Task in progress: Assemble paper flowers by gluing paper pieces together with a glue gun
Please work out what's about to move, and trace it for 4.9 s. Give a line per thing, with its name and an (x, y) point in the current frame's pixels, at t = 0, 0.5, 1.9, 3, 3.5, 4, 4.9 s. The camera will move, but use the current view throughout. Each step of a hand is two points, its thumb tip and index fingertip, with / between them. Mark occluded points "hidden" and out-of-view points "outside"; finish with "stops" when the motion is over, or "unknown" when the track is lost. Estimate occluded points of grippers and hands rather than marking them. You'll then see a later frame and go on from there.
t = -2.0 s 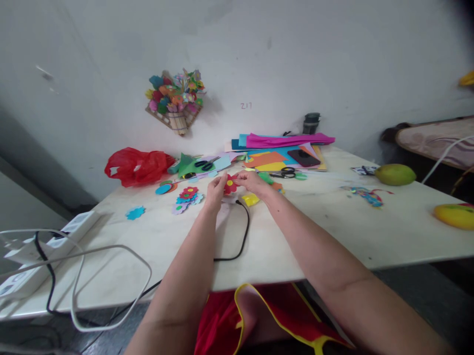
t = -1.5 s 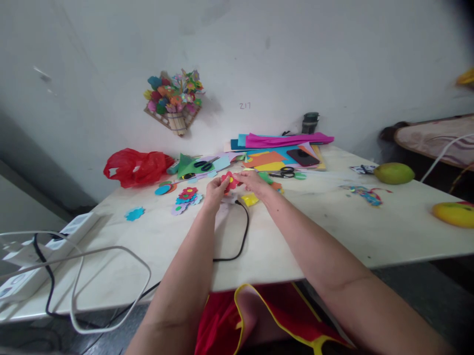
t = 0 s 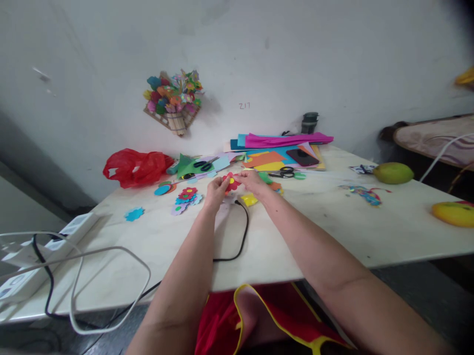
left hand: (233, 175)/(228, 186) (235, 173)/(229, 182) (228, 166)/(224, 175) (230, 169)/(225, 178) (229, 169)/(223, 178) (224, 167)/(223, 176) (228, 171)/(224, 179)

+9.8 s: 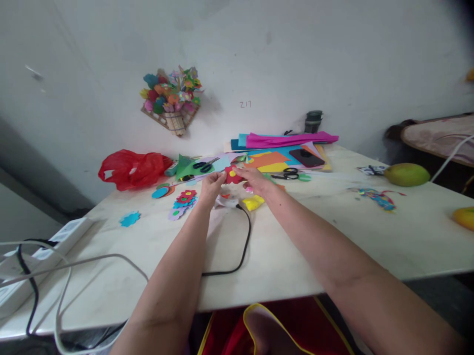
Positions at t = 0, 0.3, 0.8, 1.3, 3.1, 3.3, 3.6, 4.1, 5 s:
red paper flower with yellow center: (233, 175) (234, 175) (235, 178) (236, 179) (187, 190) (188, 190) (188, 194) stops
left hand: (229, 172)/(225, 181) (230, 173)/(225, 182) (232, 175)/(227, 182) (233, 177)/(227, 184) (185, 190)/(182, 194) (185, 189)/(181, 191) (179, 187)/(178, 187) (176, 181)/(174, 183) (220, 180)/(219, 183)
right hand: (232, 170)/(234, 176) (231, 174)/(235, 177) (233, 170)/(236, 175) (234, 167)/(239, 173) (255, 158)/(256, 166) (253, 159)/(253, 165) (253, 159)/(254, 167) (251, 156)/(257, 166) (242, 164)/(245, 172)

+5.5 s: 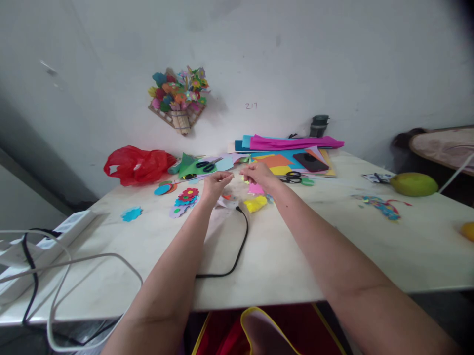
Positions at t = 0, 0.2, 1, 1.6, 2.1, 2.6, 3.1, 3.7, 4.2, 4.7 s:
small bag of yellow pieces: (256, 204) (256, 204) (256, 204) (256, 204) (256, 204) (256, 204) (258, 204) (257, 187) (252, 180) (251, 181)
left hand: (234, 176)/(230, 179) (237, 177)/(227, 177) (235, 178)/(225, 171) (233, 180)/(227, 170) (237, 174)/(233, 172) (242, 177)/(237, 185) (259, 197)/(249, 197) (260, 194)/(251, 186) (255, 186)/(247, 170) (255, 186)/(249, 179)
right hand: (239, 170)/(244, 176) (234, 173)/(237, 178) (230, 177)/(235, 181) (229, 176)/(234, 181) (238, 170)/(239, 174) (284, 150)/(281, 158) (271, 169)/(272, 178) (262, 169)/(262, 176) (254, 183)/(259, 185) (252, 182)/(258, 183)

